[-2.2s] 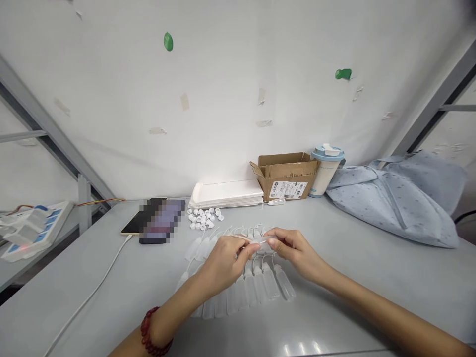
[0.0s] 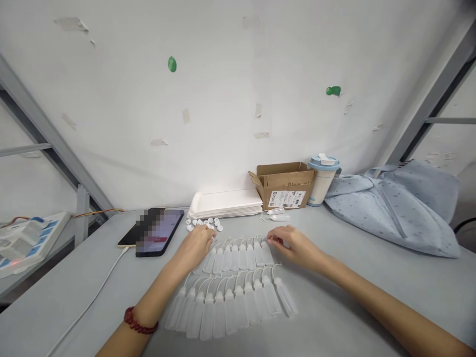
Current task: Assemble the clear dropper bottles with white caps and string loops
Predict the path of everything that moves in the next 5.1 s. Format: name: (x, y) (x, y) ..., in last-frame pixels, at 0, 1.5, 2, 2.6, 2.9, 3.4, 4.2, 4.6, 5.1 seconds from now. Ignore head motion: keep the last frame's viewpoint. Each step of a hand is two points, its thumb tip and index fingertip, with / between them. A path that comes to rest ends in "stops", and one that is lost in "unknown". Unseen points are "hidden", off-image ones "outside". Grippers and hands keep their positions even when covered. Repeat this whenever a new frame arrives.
clear dropper bottle with string loop: (268, 254) (259, 257) (259, 259) (258, 259) (257, 260) (257, 260) (261, 262) (260, 254) (256, 254)
small white cap: (214, 236) (253, 253) (254, 259) (254, 261) (254, 263) (254, 262) (255, 258) (252, 251) (249, 252)
left hand: (210, 238)/(215, 239) (254, 253)/(258, 252) (256, 262)/(260, 261) (256, 265)/(259, 263) (255, 266)/(258, 264) (256, 265)/(259, 262) (259, 259)/(260, 259) (254, 251)/(256, 257) (254, 248)/(253, 258)
right hand: (272, 240)/(269, 244) (270, 270)/(265, 275) (274, 273)/(267, 278) (272, 276)/(266, 278) (270, 281)/(265, 282) (270, 280)/(264, 279) (276, 272)/(267, 277) (273, 265)/(262, 269) (264, 259)/(260, 266)

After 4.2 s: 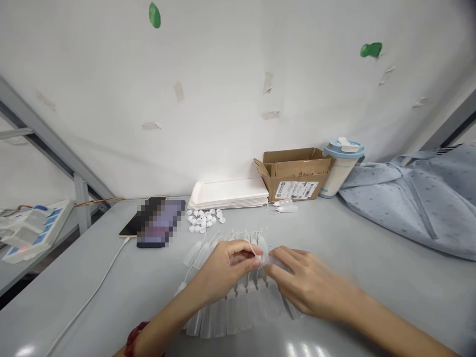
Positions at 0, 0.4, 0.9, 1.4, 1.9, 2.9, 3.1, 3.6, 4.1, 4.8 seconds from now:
left hand: (263, 260)/(265, 258) (258, 251)/(260, 256) (258, 249)/(256, 258) (257, 250)/(258, 254) (258, 252)/(261, 255) (263, 257)/(263, 259) (259, 248)/(257, 265) (262, 250)/(259, 257) (259, 250)/(258, 258) (256, 264)/(258, 271)
right hand: (282, 272)/(272, 276) (279, 265)/(267, 268) (269, 261)/(265, 267) (268, 260)/(266, 262) (267, 257)/(267, 253) (270, 250)/(269, 264) (271, 251)/(265, 258) (273, 247)/(267, 256) (267, 244)/(280, 263) (268, 258)/(271, 278)

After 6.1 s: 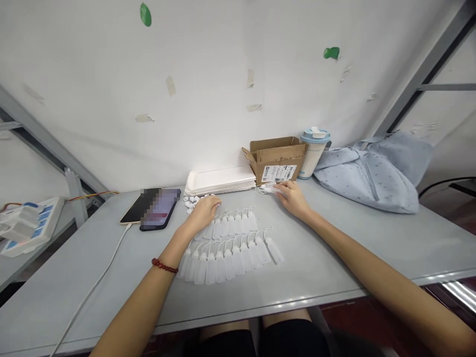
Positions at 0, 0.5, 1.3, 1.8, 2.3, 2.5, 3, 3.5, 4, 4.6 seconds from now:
clear dropper bottle with string loop: (253, 221) (253, 221) (253, 218) (252, 209) (254, 220) (254, 221) (254, 222) (258, 221) stops
small white cap: hidden (216, 199) (241, 215) (242, 213) (247, 217) (247, 217) (247, 219) (249, 220) stops
left hand: (217, 204)/(224, 205) (216, 202)/(221, 196) (239, 218)/(247, 215) (244, 216)/(245, 211) (250, 220)/(249, 217) (250, 219)/(247, 218) (251, 217)/(247, 220) (252, 222)/(251, 221) (255, 223)/(254, 222) (254, 224)/(256, 225)
right hand: (278, 193)/(271, 188) (263, 207)/(256, 205) (258, 217)/(253, 213) (260, 218)/(258, 219) (262, 226)/(258, 226) (261, 226)/(258, 226) (259, 227)/(257, 227) (256, 223)/(257, 215) stops

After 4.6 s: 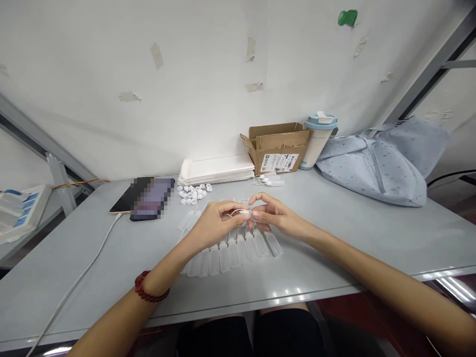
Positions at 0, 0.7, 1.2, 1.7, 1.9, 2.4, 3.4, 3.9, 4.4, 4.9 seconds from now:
left hand: (250, 215)/(252, 216) (251, 214)/(249, 216) (250, 216)/(252, 216) (250, 218)/(253, 218) (251, 216)/(254, 224) (248, 210)/(242, 225) (247, 215)/(244, 221) (249, 218)/(243, 228) (247, 218)/(246, 220) (253, 218)/(246, 234)
right hand: (253, 212)/(252, 208) (253, 210)/(250, 207) (252, 210)/(250, 207) (253, 210)/(248, 208) (253, 210)/(248, 209) (251, 211)/(252, 205) (253, 203)/(254, 213) (253, 205)/(253, 216) (252, 204)/(252, 215) (251, 209)/(251, 220)

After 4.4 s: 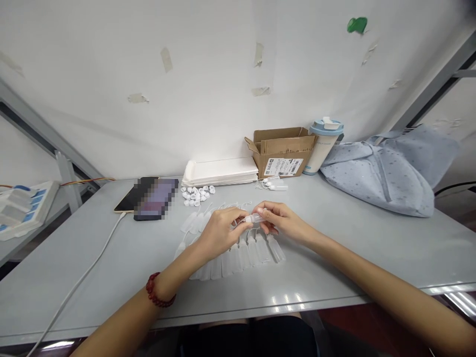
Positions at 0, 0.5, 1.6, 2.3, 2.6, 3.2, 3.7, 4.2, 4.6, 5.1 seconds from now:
left hand: (251, 223)/(249, 225) (256, 223)/(249, 239) (252, 222)/(247, 233) (253, 220)/(242, 237) (254, 217)/(251, 233) (252, 219)/(248, 234) (255, 222)/(252, 233) (252, 221)/(249, 227) (254, 217)/(252, 233) (253, 225)/(250, 232)
right hand: (256, 209)/(256, 220) (255, 215)/(254, 225) (259, 210)/(256, 219) (261, 205)/(257, 216) (259, 208)/(257, 220) (258, 209)/(255, 221) (258, 210)/(255, 220) (256, 219)/(260, 228) (259, 215)/(264, 229) (259, 214)/(276, 227)

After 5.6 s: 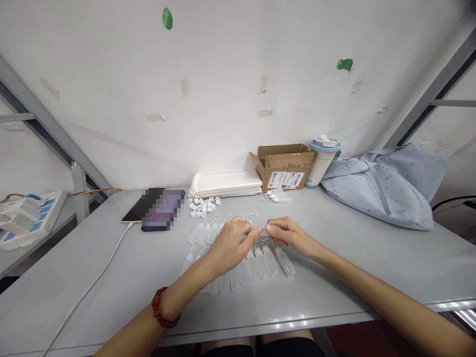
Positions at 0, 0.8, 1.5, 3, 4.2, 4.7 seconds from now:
clear dropper bottle with string loop: (267, 232) (266, 230) (270, 213) (285, 204) (287, 209) (287, 209)
clear dropper bottle with string loop: hidden hidden (250, 230) (250, 230) (257, 229) (262, 216)
small white cap: (260, 232) (259, 230) (263, 212) (277, 204) (278, 207) hidden
small white cap: hidden hidden hidden (204, 208) (241, 216) (243, 218)
left hand: (260, 227)/(252, 247) (260, 228)/(254, 246) (229, 209)/(230, 213) (203, 213)/(206, 212) (242, 220)/(242, 217) (244, 220)/(246, 219)
right hand: (264, 226)/(278, 241) (265, 224)/(267, 239) (271, 209)/(268, 215) (281, 206)/(277, 202) (260, 233)/(253, 232) (265, 220)/(260, 220)

